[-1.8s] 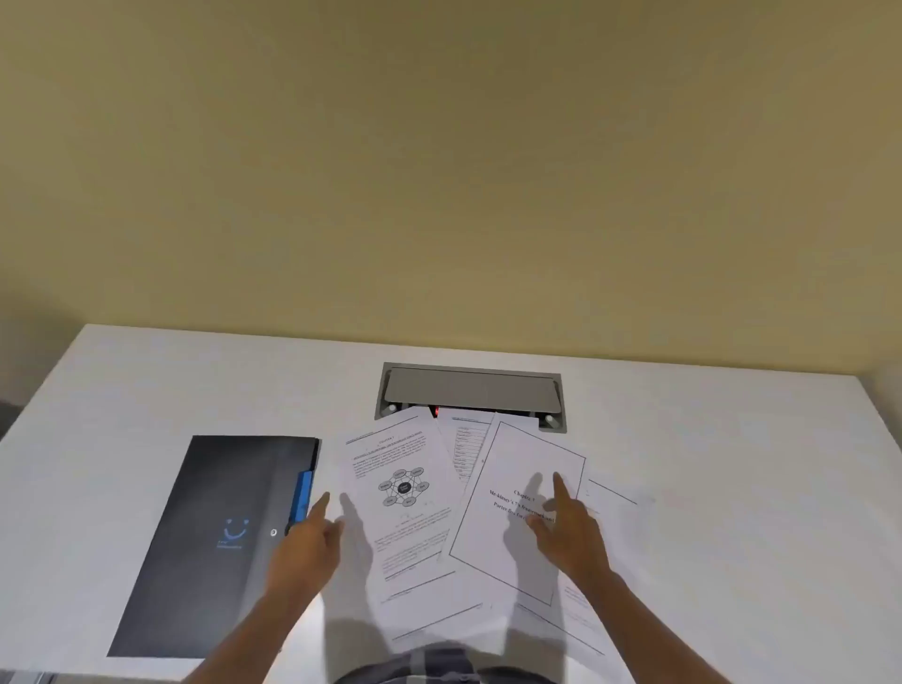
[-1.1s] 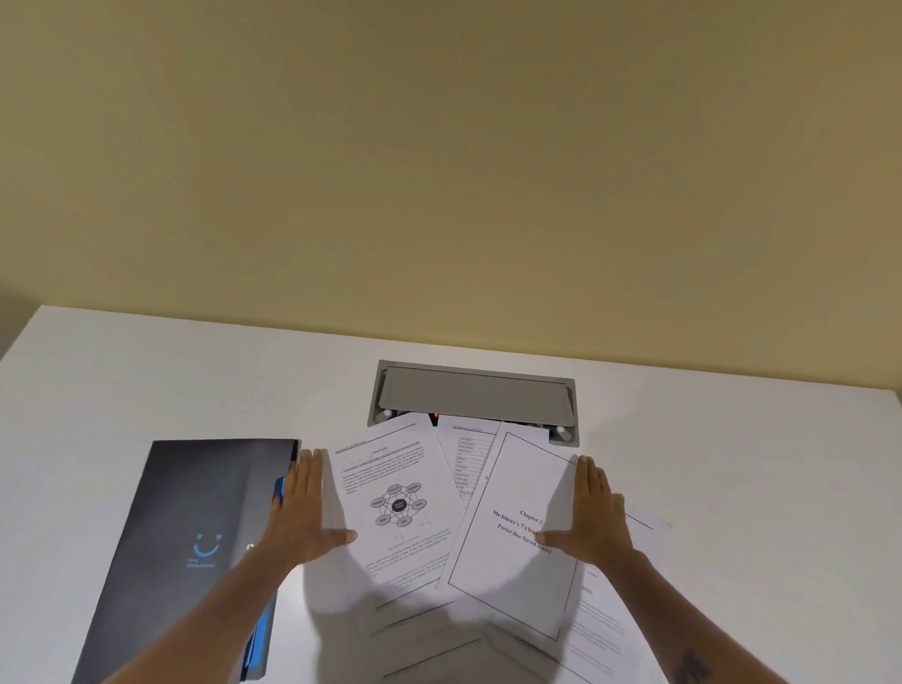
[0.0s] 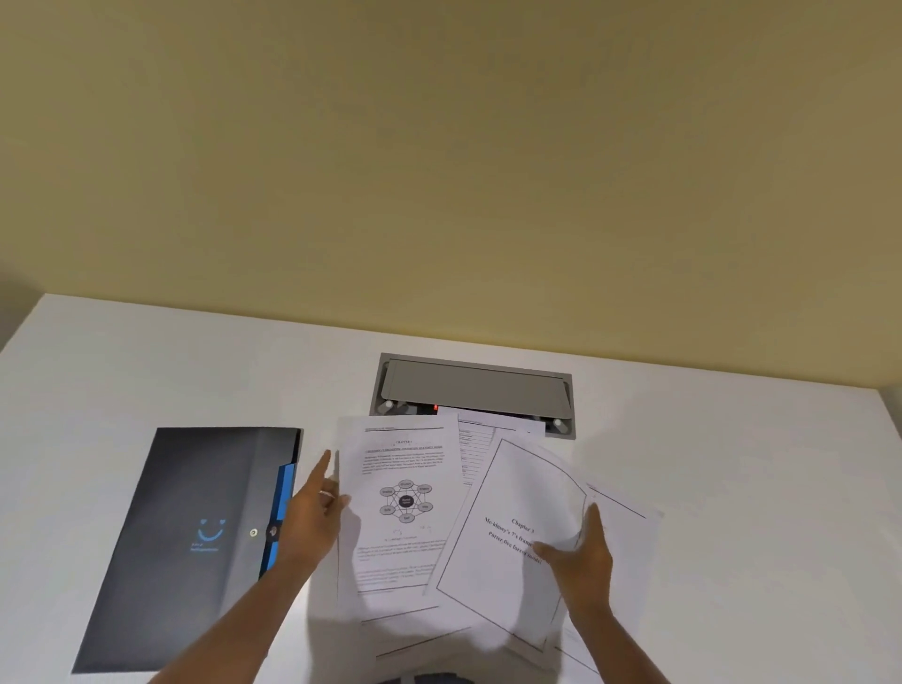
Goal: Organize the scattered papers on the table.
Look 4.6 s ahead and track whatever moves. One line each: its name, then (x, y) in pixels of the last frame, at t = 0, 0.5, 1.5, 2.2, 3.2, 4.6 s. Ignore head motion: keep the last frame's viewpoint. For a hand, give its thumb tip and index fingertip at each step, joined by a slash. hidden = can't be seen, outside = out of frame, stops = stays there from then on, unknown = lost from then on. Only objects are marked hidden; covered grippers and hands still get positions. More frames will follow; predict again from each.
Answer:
paper stack with title page: (513, 536) (466, 558) (419, 577) (422, 570) (407, 599) (449, 589)
sheet with circle diagram: (403, 511) (374, 554) hidden hidden hidden hidden
sheet with text paragraphs: (617, 578) (617, 578) (617, 578) (617, 578) (585, 578) (566, 615)
left hand: (347, 498)/(329, 455) (350, 531)/(353, 522) (379, 565)/(368, 534) (367, 585)/(351, 545) (355, 594)/(352, 602) (399, 575)/(398, 571)
right hand: (528, 550)/(584, 512) (494, 553)/(508, 522) (453, 573)/(466, 546) (458, 589)/(469, 554) (591, 590)/(658, 517) (578, 588)/(565, 564)

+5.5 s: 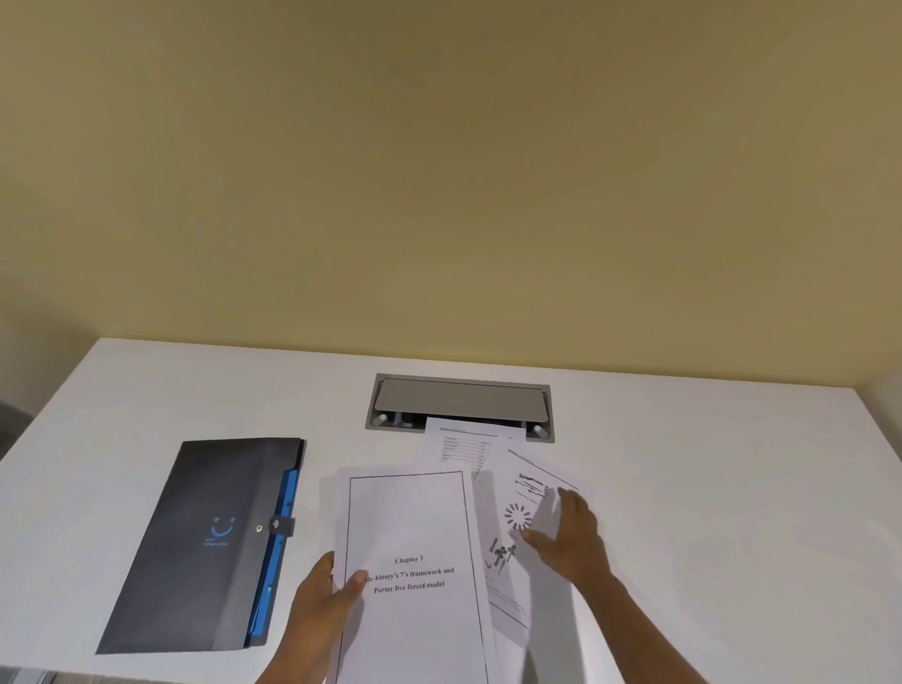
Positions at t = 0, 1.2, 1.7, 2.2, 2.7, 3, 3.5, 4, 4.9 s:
paper stack with title page: (411, 575) (400, 571) (417, 580) (395, 575) (322, 589) (310, 600) (344, 564) (357, 559) (390, 590)
sheet with spinner graphic: (517, 529) (515, 555) (495, 553) hidden hidden hidden hidden hidden hidden
sheet with printed table: (465, 446) (465, 446) (465, 446) (465, 446) (465, 490) (464, 489) (479, 514) (516, 535) hidden
left hand: (366, 569)/(341, 551) (352, 579)/(344, 562) (366, 578)/(365, 565) (349, 585)/(337, 573) (284, 631)/(278, 624) (275, 646)/(268, 635) (305, 606)/(290, 586) (317, 589)/(305, 570) (342, 594)/(335, 587)
right hand: (519, 527)/(558, 489) (558, 570)/(550, 563) (490, 561)/(474, 555) (468, 524)/(462, 555) (490, 496)/(514, 427) (495, 499)/(516, 430) (521, 543)/(522, 496) (558, 545)/(562, 549) (434, 575)/(426, 557)

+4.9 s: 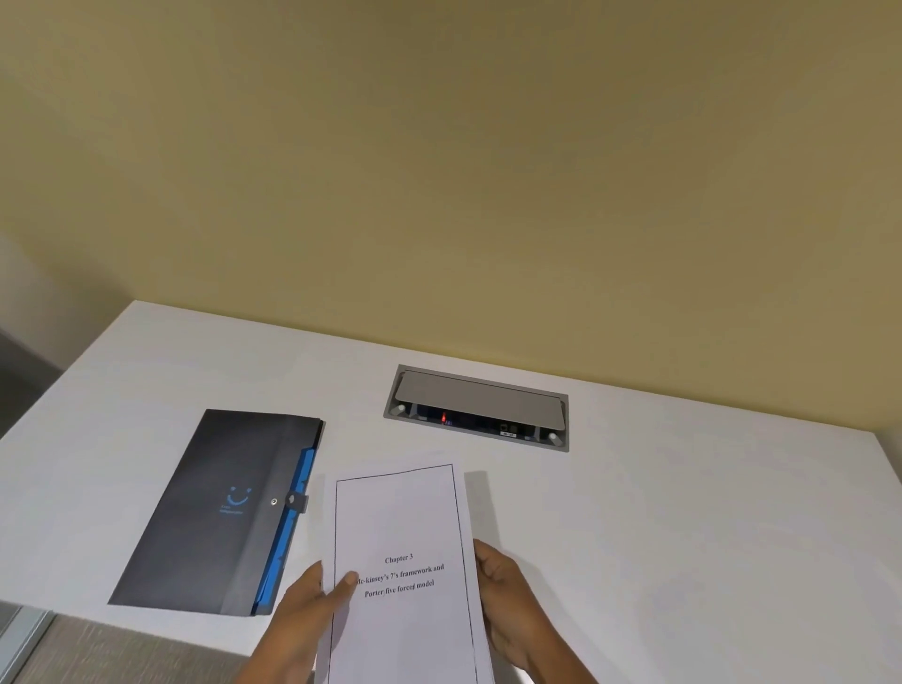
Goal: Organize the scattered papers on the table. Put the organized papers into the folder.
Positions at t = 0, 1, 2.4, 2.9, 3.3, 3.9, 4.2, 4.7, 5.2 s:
paper stack with title page: (402, 575) (309, 601) (405, 555) (436, 518) (457, 473) (435, 492) (452, 504) (473, 549) (474, 550)
sheet with petal drawings: hidden (387, 520) (487, 569) hidden hidden hidden hidden hidden hidden
left hand: (354, 574)/(347, 566) (258, 624)/(259, 603) (357, 541)/(351, 526) (387, 508)/(379, 488) (403, 475)/(400, 442) (388, 507)/(379, 476) (349, 524)/(343, 502) (286, 550)/(255, 503) (257, 532)/(247, 488)
right hand: (447, 566)/(439, 548) (430, 534)/(443, 448) (465, 533)/(454, 517) (489, 503)/(481, 497) (510, 490)/(510, 464) (475, 518)/(476, 496) (485, 528)/(475, 520) (516, 576)/(505, 582) (516, 578)/(507, 581)

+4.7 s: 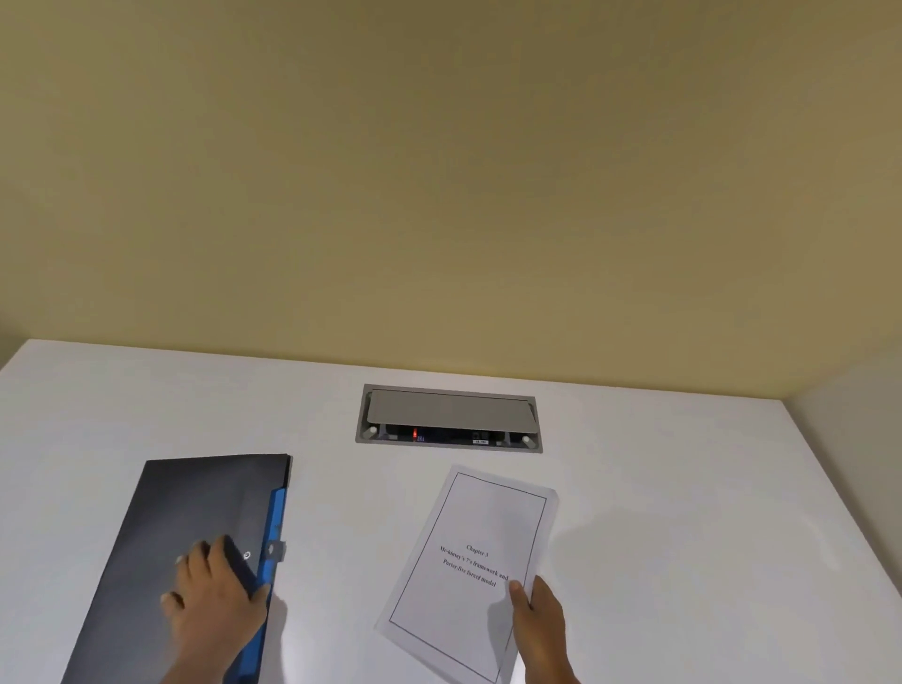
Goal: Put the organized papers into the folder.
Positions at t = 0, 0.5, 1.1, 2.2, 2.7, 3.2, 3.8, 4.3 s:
black and blue folder: (190, 561) (186, 556) (336, 506) (440, 532) (444, 541) (463, 542) stops
paper stack with title page: (472, 567) (473, 568) (515, 514) (521, 513) (491, 511) (462, 505) (477, 512) (499, 534)
left hand: (269, 607)/(224, 561) (233, 594)/(213, 546) (305, 510)/(306, 467) (436, 530)/(435, 493) (448, 534)/(445, 496) (442, 544)/(444, 501) (462, 548)/(454, 505) (501, 549)/(485, 510)
right hand: (517, 587)/(509, 594) (518, 589)/(510, 594) (571, 536)/(557, 531) (570, 473)/(559, 480) (527, 490)/(521, 487) (463, 523)/(469, 500) (477, 534)/(482, 523) (515, 562)/(528, 530)

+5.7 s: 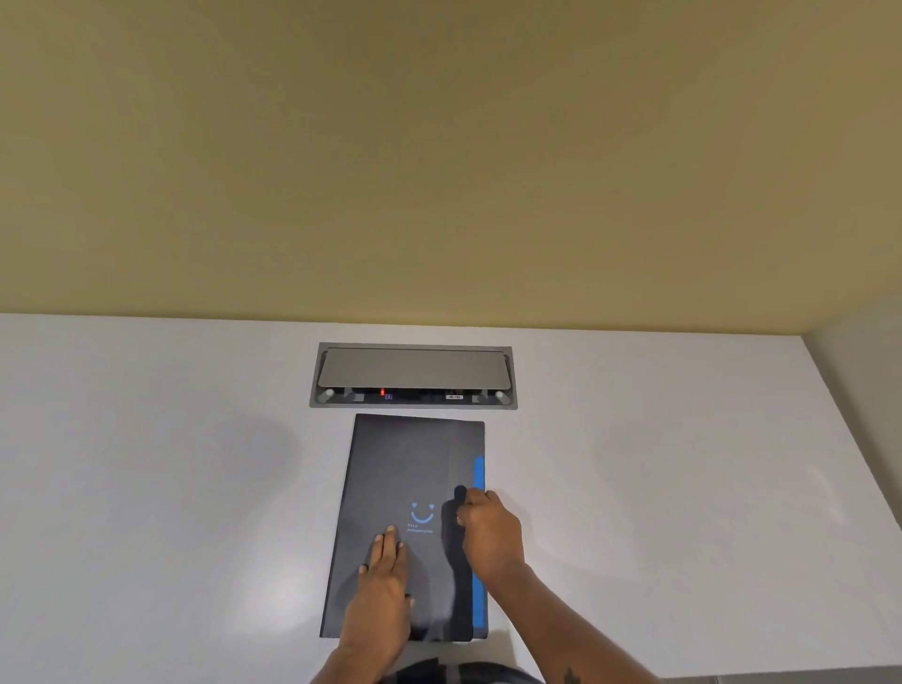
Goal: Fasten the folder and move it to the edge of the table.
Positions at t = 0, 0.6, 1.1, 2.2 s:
black and blue folder: (409, 525) (413, 524) (401, 529) (206, 448)
left hand: (411, 590)/(400, 530) (352, 549)/(360, 528) (323, 564)/(340, 546) (126, 475)/(132, 469)
right hand: (466, 511)/(465, 497) (470, 533)/(482, 508) (463, 573)/(475, 550) (243, 489)/(279, 451)

